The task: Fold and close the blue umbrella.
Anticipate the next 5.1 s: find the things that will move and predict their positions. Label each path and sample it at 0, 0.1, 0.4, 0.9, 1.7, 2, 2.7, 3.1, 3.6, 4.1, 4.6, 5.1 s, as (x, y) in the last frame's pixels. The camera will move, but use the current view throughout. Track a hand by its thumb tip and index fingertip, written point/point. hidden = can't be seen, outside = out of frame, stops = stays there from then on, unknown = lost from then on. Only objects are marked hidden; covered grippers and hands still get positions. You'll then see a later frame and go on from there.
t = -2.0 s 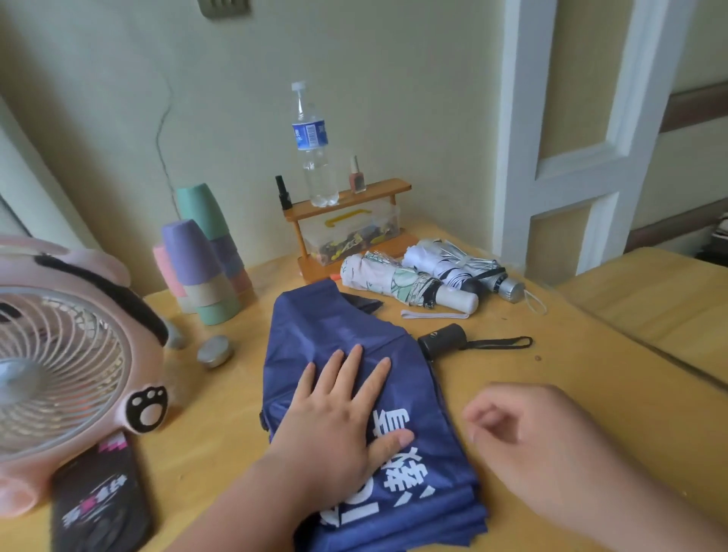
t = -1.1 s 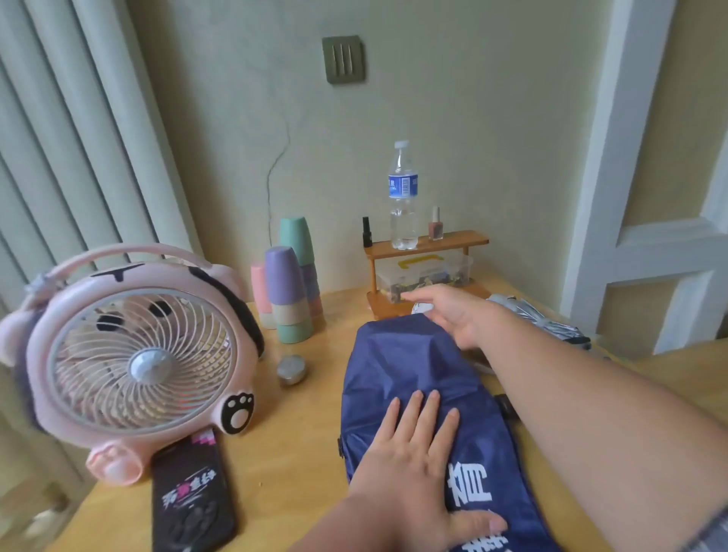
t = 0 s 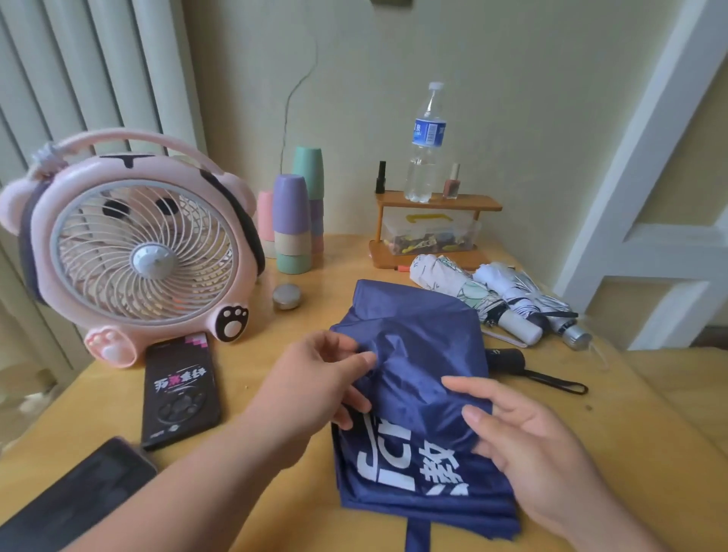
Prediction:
navy blue folding umbrella: (421, 404) (421, 403) (425, 403) (423, 403) (418, 399) (415, 400) (421, 399) (417, 401) (431, 401) (430, 372) (415, 360) (403, 351)
left hand: (371, 354)/(356, 350) (372, 352)/(351, 351) (394, 361)/(372, 330) (378, 387)/(358, 359) (376, 395)/(371, 388) (372, 408)/(368, 400) (391, 428)/(388, 365) (364, 407)/(372, 393) (406, 348)/(397, 314) (444, 390)/(423, 360) (445, 405)/(434, 343) (447, 404)/(434, 341)
right hand: (454, 407)/(441, 382) (468, 403)/(445, 373) (484, 405)/(455, 368) (487, 417)/(465, 375) (465, 399)/(454, 383) (460, 400)/(458, 386) (461, 417)/(464, 419) (463, 428)/(461, 420) (461, 442)/(462, 443) (462, 420)/(456, 383) (405, 272)/(415, 284) (384, 268)/(380, 272)

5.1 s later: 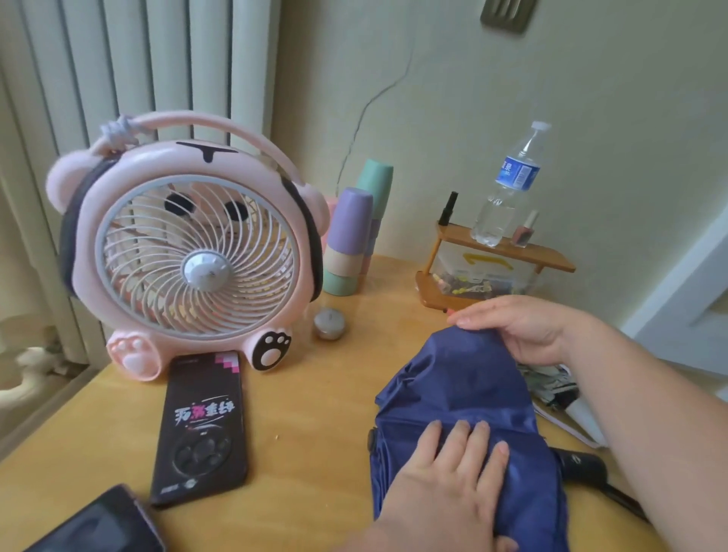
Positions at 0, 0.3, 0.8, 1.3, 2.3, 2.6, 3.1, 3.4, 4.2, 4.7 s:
navy blue folding umbrella: (466, 432) (471, 426) (473, 443) (471, 440) (512, 551) (514, 543) (516, 537) (513, 542) (526, 551) (529, 549)
left hand: (519, 522)/(505, 429) (513, 533)/(506, 432) outside/(472, 491) outside/(466, 491) (441, 433)/(438, 452) (444, 407)/(438, 391) (447, 389)/(446, 398) (440, 404)/(447, 395) (447, 444)/(454, 375) (462, 442)/(434, 430)
right hand: (458, 327)/(447, 326) (515, 302)/(516, 283) (472, 303)/(478, 316) (446, 305)/(444, 317) (575, 515)/(584, 487) (609, 530)/(584, 470) (589, 465)/(605, 437) (586, 471)/(592, 412) (634, 492)/(632, 429) (633, 499)/(601, 437)

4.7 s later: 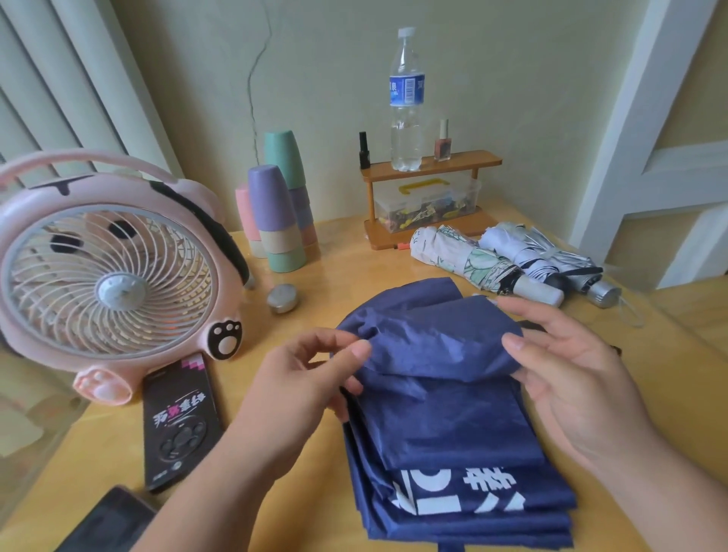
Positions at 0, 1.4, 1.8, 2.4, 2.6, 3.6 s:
navy blue folding umbrella: (446, 410) (447, 420) (446, 418) (450, 418) (448, 417) (463, 403)
left hand: (373, 348)/(358, 349) (398, 399)/(385, 364) (395, 425)/(392, 372) (397, 410)/(382, 360) (391, 421)/(389, 387) (483, 365)/(469, 322)
right hand: (510, 338)/(494, 299) (495, 367)/(484, 346) (512, 376)/(486, 358) (515, 369)/(494, 360) (508, 375)/(493, 364) (510, 427)/(501, 432)

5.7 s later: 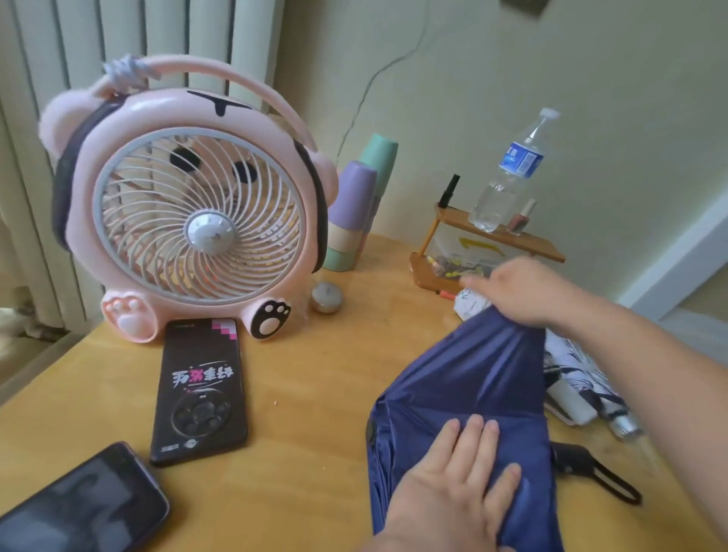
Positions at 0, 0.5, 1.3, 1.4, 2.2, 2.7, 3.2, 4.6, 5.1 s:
navy blue folding umbrella: (469, 427) (471, 451) (467, 432) (466, 432) (467, 457) (465, 457) (457, 440) (472, 448) (472, 444)
left hand: (496, 480)/(497, 421) (521, 530)/(527, 449) (522, 544)/(533, 456) (510, 547)/(518, 461) (436, 375)/(437, 371) (450, 388)/(434, 389) (421, 311)/(418, 323) (443, 339)/(435, 331) (449, 323)/(438, 335)
right hand: (455, 280)/(495, 308) (469, 369)/(474, 384) (498, 300)/(497, 280) (502, 305)/(501, 289) (498, 343)/(507, 306) (499, 351)/(508, 312) (506, 345)/(521, 313) (508, 334)/(526, 301) (512, 339)/(535, 296)

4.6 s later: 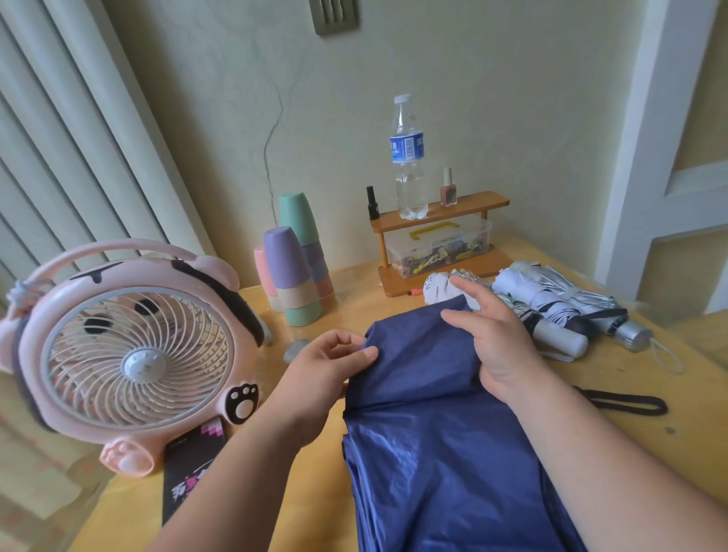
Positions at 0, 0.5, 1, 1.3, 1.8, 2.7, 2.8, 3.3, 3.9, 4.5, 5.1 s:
navy blue folding umbrella: (446, 438) (446, 434) (448, 433) (446, 433) (447, 434) (454, 435) (454, 438) (464, 506) (472, 516) (469, 534) (471, 534)
left hand: (376, 351)/(366, 348) (369, 336)/(372, 349) (384, 325)/(395, 331) (368, 325)/(370, 308) (366, 364)/(368, 337) (402, 400)/(384, 357) (402, 415)/(387, 382) (411, 434)/(402, 420) (368, 471)/(398, 473) (383, 539)/(388, 543) (466, 504)/(429, 446)
right hand: (439, 315)/(444, 276) (449, 315)/(451, 267) (447, 314)/(447, 266) (448, 315)/(449, 267) (447, 314)/(447, 267) (453, 285)/(447, 257) (452, 282)/(448, 259) (505, 419)/(493, 388) (530, 534)/(511, 506) (410, 460)/(420, 410) (454, 513)/(475, 431)

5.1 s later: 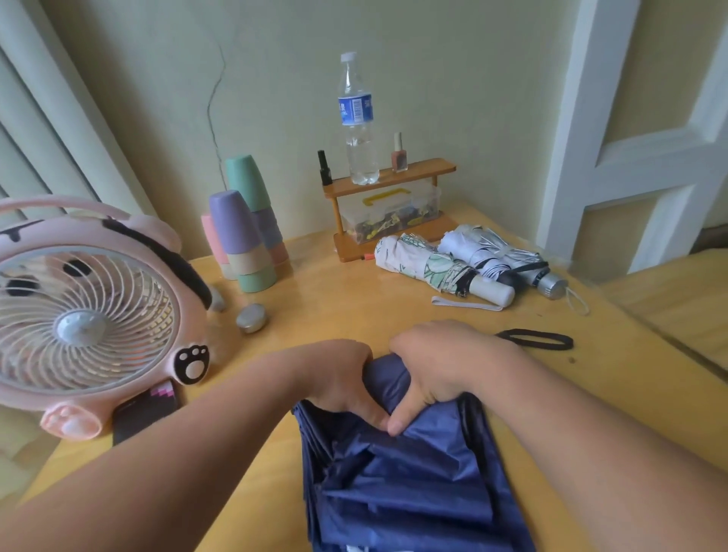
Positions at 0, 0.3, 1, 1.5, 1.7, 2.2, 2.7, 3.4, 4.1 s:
navy blue folding umbrella: (404, 455) (407, 451) (386, 373) (374, 367) (347, 407) (349, 383) (363, 373) (356, 390) (339, 435)
left hand: (399, 430)/(371, 389) (386, 414)/(373, 396) (366, 364)/(340, 328) (325, 379)/(320, 354) (341, 433)/(321, 397) (322, 435)/(311, 413) (310, 405)/(306, 399) (310, 423)/(328, 394) (328, 485)/(330, 475)
right hand: (388, 438)/(412, 372) (401, 423)/(419, 376) (410, 363)/(409, 354) (388, 410)/(395, 377) (375, 413)/(390, 367) (384, 405)/(400, 364) (400, 400)/(401, 377) (405, 416)/(415, 416) (386, 440)/(388, 427)

